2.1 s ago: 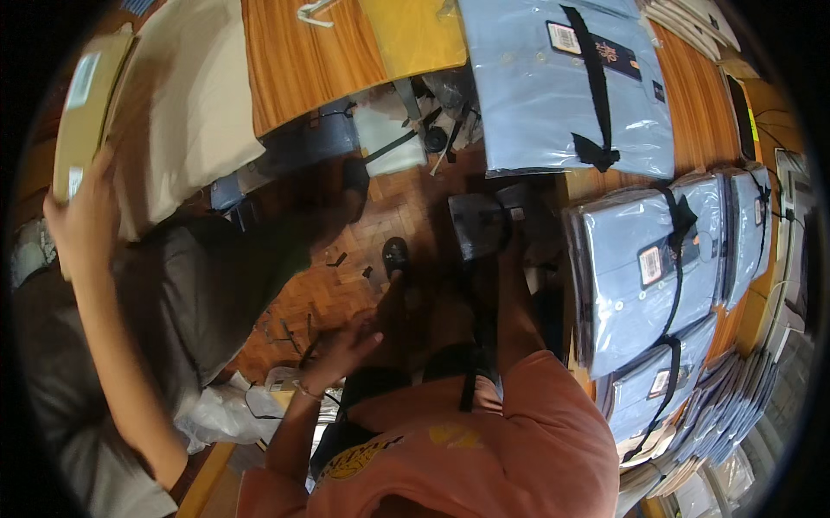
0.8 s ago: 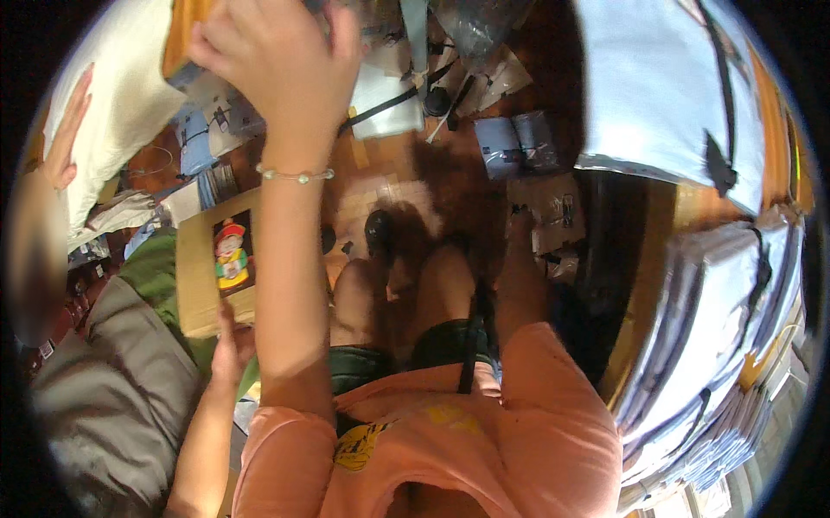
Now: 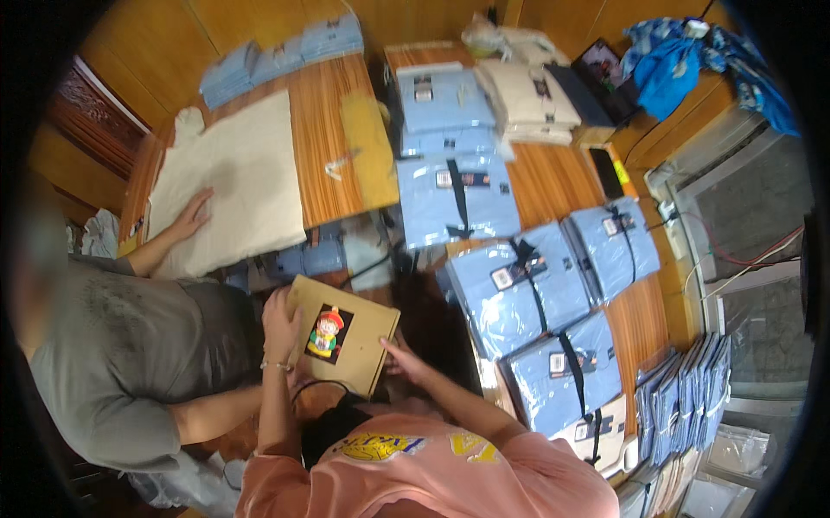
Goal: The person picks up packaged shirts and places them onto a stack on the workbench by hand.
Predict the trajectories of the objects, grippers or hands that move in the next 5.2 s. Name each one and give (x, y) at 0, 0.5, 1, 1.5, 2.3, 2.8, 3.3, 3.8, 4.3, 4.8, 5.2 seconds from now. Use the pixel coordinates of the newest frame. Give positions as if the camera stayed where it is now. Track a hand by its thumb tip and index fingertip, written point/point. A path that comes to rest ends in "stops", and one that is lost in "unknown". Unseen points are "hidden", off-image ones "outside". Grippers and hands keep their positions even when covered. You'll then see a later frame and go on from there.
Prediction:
cardboard box with cartoon sticker: (337, 337) (358, 306) (398, 281) (416, 291) (434, 291) (445, 286) (409, 308) (354, 350) (354, 354) (365, 352) (356, 351)
left hand: (300, 308)/(291, 291) (295, 317)/(302, 299) (322, 281)/(327, 275) (344, 297)/(346, 286) (366, 299)/(362, 285) (383, 301)/(374, 277) (349, 319)/(352, 310) (301, 341)/(299, 334) (312, 331)/(311, 312) (327, 317)/(340, 299) (332, 312)/(340, 303)
right hand: (384, 340)/(380, 340) (423, 309)/(426, 296) (472, 288)/(473, 261) (489, 298)/(485, 277) (509, 299)/(505, 276) (518, 306)/(519, 277) (465, 336)/(490, 297) (396, 380)/(415, 356) (383, 393)/(374, 388) (375, 400)/(371, 391) (361, 391)/(360, 383)

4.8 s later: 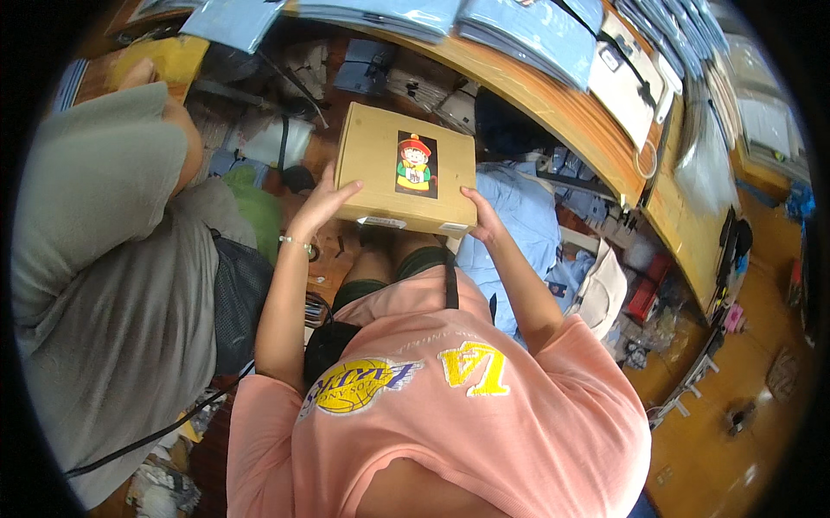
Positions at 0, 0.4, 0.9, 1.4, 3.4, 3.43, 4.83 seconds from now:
cardboard box with cartoon sticker: (407, 168) (400, 177) (443, 187) (449, 176) (380, 79) (377, 79) (431, 106)
left hand: (359, 180)/(342, 160) (350, 176)/(341, 166) (407, 176)/(393, 161) (417, 142)/(406, 142) (361, 92)/(360, 91) (358, 91)/(359, 91) (373, 90)/(381, 96)
right hand: (463, 188)/(448, 187) (445, 195)/(433, 192) (480, 219)/(474, 210) (471, 217)/(469, 209) (478, 256)/(467, 250) (479, 253)/(470, 247) (471, 124)/(464, 121)

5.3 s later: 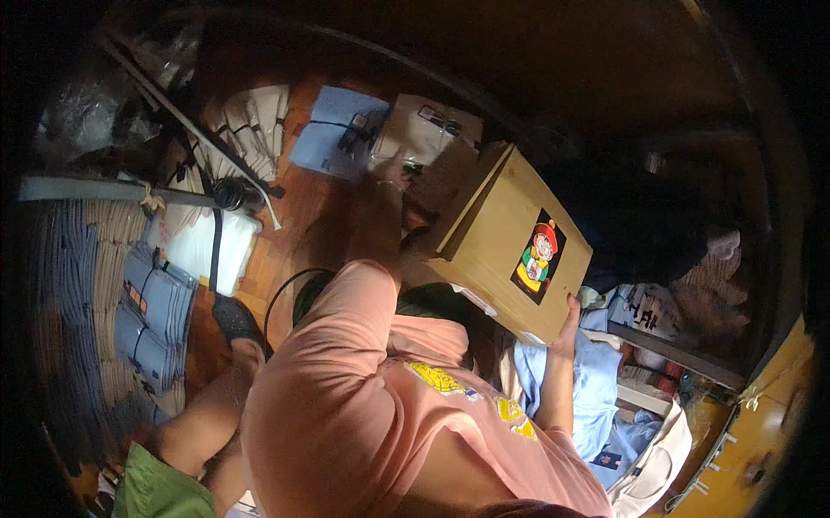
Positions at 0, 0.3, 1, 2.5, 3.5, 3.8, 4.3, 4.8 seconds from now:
tied bundle of beige packaged shirts: (427, 145) (419, 135) (420, 133) (415, 144) (420, 140) (421, 142) (404, 146) (404, 135)
left hand: (395, 143)/(394, 157) (402, 143)/(395, 154) (413, 131)/(401, 140) (222, 160)/(217, 158) (422, 144)/(402, 156) (419, 148)/(410, 166) (388, 154)/(365, 163) (407, 135)/(393, 133)

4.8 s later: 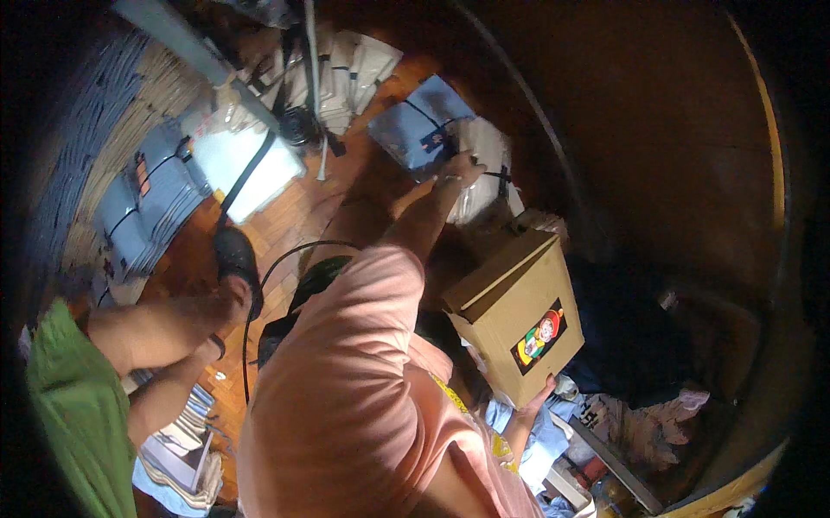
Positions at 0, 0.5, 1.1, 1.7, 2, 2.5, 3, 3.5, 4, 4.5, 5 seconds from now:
cardboard box with cartoon sticker: (519, 317) (522, 309) (523, 308) (525, 329) (528, 318) (524, 323) (525, 326) (509, 287) (500, 183) (504, 193) (489, 193)
tied bundle of beige packaged shirts: (482, 168) (340, 151) (190, 125) (245, 92) (249, 91) (256, 76) (256, 76) (256, 76) (256, 76) (256, 76) hidden
tied bundle of beige packaged shirts: hidden (481, 188) (481, 188) (481, 188) (481, 188) (481, 188) (477, 183) (490, 142) (375, 93) (381, 133) (404, 141)
left hand: (486, 170)/(473, 161) (321, 168)/(312, 143) (153, 117)/(157, 117) (216, 48)/(216, 55) (211, 91)/(202, 98) (470, 204)/(470, 185) (463, 187)/(456, 187) (492, 132)/(479, 126) (363, 96)/(358, 92) (357, 135)/(357, 138) (376, 128)/(376, 125)
right hand: (552, 379)/(542, 360) (555, 371)/(544, 350) (557, 369)/(545, 351) (557, 384)/(547, 369) (556, 381)/(546, 364) (549, 384)/(539, 367) (548, 387)/(539, 371) (554, 334)/(546, 321) (503, 222)/(494, 210) (503, 203)/(493, 190) (486, 190)/(469, 179)

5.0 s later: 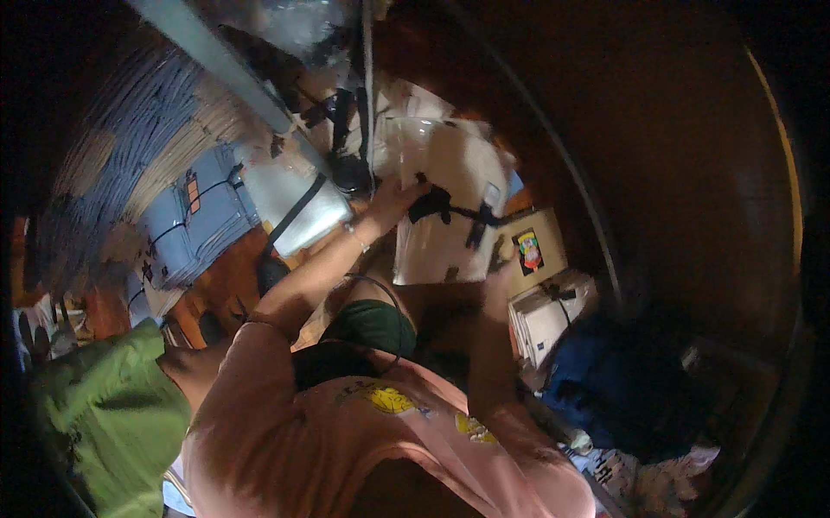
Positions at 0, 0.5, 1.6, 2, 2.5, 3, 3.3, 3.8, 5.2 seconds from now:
tied bundle of beige packaged shirts: (447, 201) (370, 239) (264, 128) (278, 117) (321, 86) stops
tied bundle of blue packaged shirts: (516, 192) (516, 192) (516, 192) (516, 192) (516, 192) (473, 155) (481, 130) (488, 71) (415, 40)
left hand: (422, 186)/(422, 182) (320, 220)/(335, 210) (264, 124)/(270, 123) (262, 134)/(251, 133) (396, 235)/(400, 226) (447, 179)/(445, 165) (449, 167)/(446, 155) (451, 126)/(447, 116) (397, 53)/(390, 49)
right hand: (520, 246)/(505, 234) (400, 243)/(417, 192) (489, 298)/(484, 287) (497, 300)/(490, 290) (518, 281)/(505, 274) (568, 225)/(580, 214) (569, 186)/(591, 174) unknown

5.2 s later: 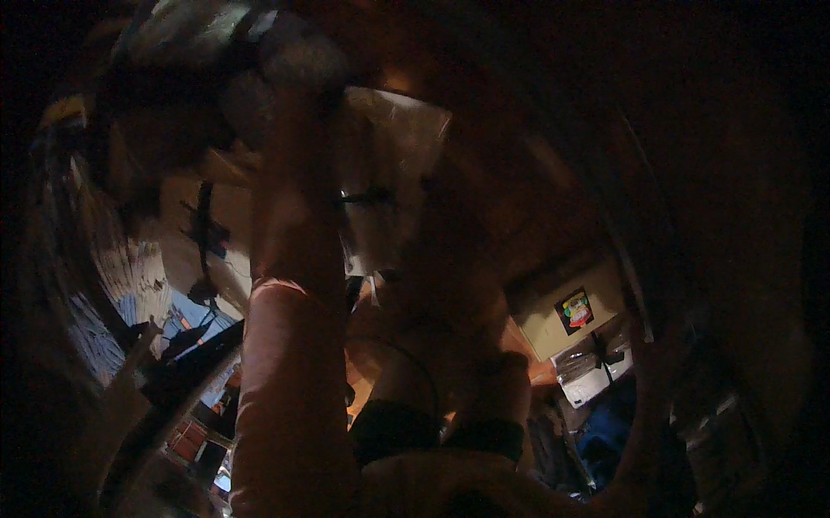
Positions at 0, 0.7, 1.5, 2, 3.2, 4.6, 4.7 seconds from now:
left hand: (314, 48)/(302, 43) (236, 213)/(229, 186) unknown

